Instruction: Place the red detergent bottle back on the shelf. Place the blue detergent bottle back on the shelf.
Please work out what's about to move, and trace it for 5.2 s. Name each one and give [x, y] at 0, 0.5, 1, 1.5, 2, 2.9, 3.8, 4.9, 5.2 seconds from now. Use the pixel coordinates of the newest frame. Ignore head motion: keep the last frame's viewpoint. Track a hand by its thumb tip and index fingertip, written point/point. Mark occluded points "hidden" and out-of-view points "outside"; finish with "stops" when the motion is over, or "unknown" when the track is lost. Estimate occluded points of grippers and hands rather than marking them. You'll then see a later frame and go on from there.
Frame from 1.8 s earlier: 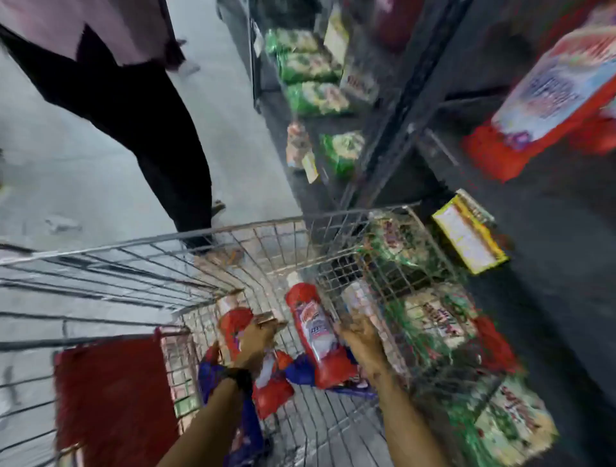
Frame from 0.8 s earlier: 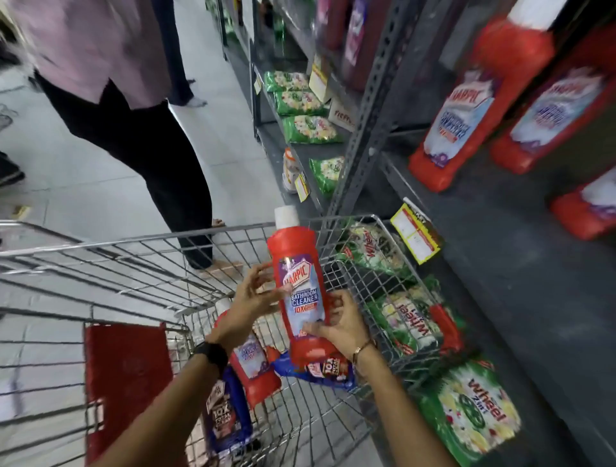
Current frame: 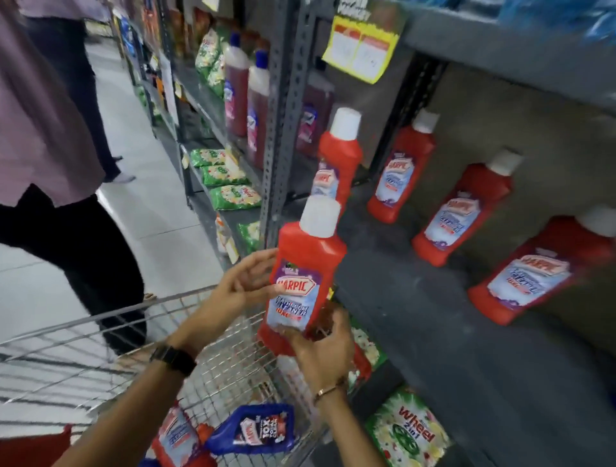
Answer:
red Harpic bottle with white cap: [300, 279] [412, 229] [408, 241] stops
red Harpic bottle with white cap: [179, 438] [179, 438] [179, 438] [174, 436] [180, 440] [195, 372] [505, 307] hidden hidden
left hand: [280, 292]/[286, 257] [397, 224]/[404, 197] [373, 246]/[374, 211] [151, 405]/[133, 397] [157, 412]/[156, 416] [170, 346]/[175, 326] [497, 285]/[507, 269] [216, 437]/[222, 435] [224, 428]/[230, 427]
right hand: [276, 328]/[310, 307] [384, 258]/[418, 252] [383, 268]/[431, 265] [182, 422]/[204, 393] [172, 442]/[187, 422] [181, 393]/[220, 355] [479, 326]/[540, 329] unknown

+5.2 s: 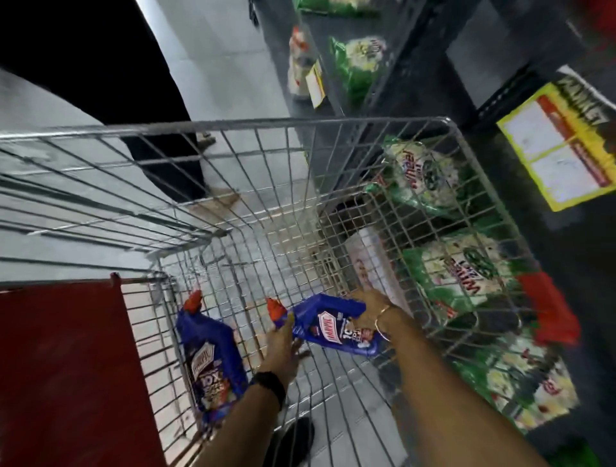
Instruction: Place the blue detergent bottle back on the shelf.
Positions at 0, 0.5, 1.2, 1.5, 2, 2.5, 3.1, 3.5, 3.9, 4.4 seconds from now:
blue Harpic bottle with orange cap: [329, 324] [316, 294] [436, 267] outside hidden hidden hidden hidden hidden hidden
blue Harpic bottle with orange cap: [211, 359] [211, 359] [211, 359] [211, 359] [211, 359] [211, 359] [211, 359] [214, 367] [222, 364] [240, 330]
left hand: [299, 317]/[305, 316] [285, 247]/[265, 246] unknown
right hand: [351, 324]/[348, 298] [344, 337]/[352, 302] [470, 400]/[545, 340] unknown

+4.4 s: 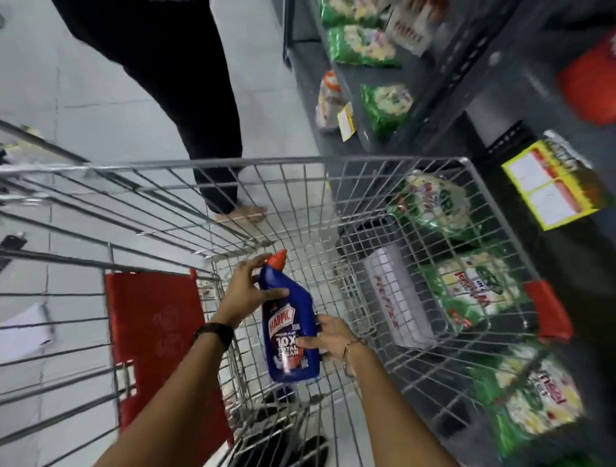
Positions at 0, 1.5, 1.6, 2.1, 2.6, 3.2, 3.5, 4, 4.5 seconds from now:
right hand: [293, 347]/[296, 328] outside unknown

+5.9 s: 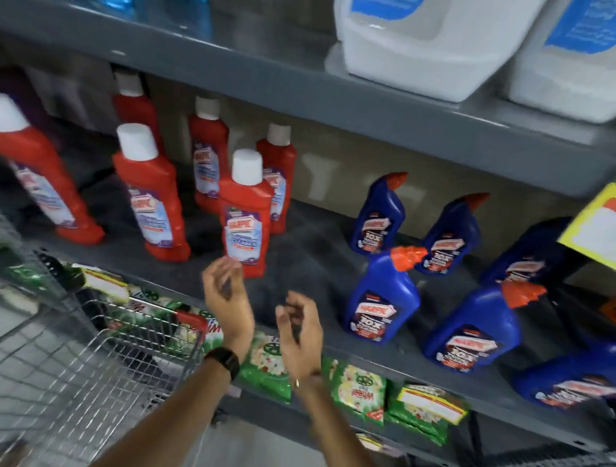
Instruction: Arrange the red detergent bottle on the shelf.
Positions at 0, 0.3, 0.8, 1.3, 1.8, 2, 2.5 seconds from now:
red Harpic bottle with white cap: [244, 217] [252, 217] [242, 230] [244, 233] [249, 232] stops
left hand: [240, 269]/[232, 258] [226, 237]/[235, 235] [213, 246]/[227, 250] [213, 246]/[227, 251] [123, 226]/[116, 216] [136, 219]/[143, 214] [135, 227]/[135, 223]
right hand: [277, 308]/[285, 291] [254, 264]/[267, 250] [244, 275]/[256, 263] [243, 278]/[255, 263] [161, 263]/[189, 235] [169, 238]/[186, 216] [167, 242]/[178, 231]

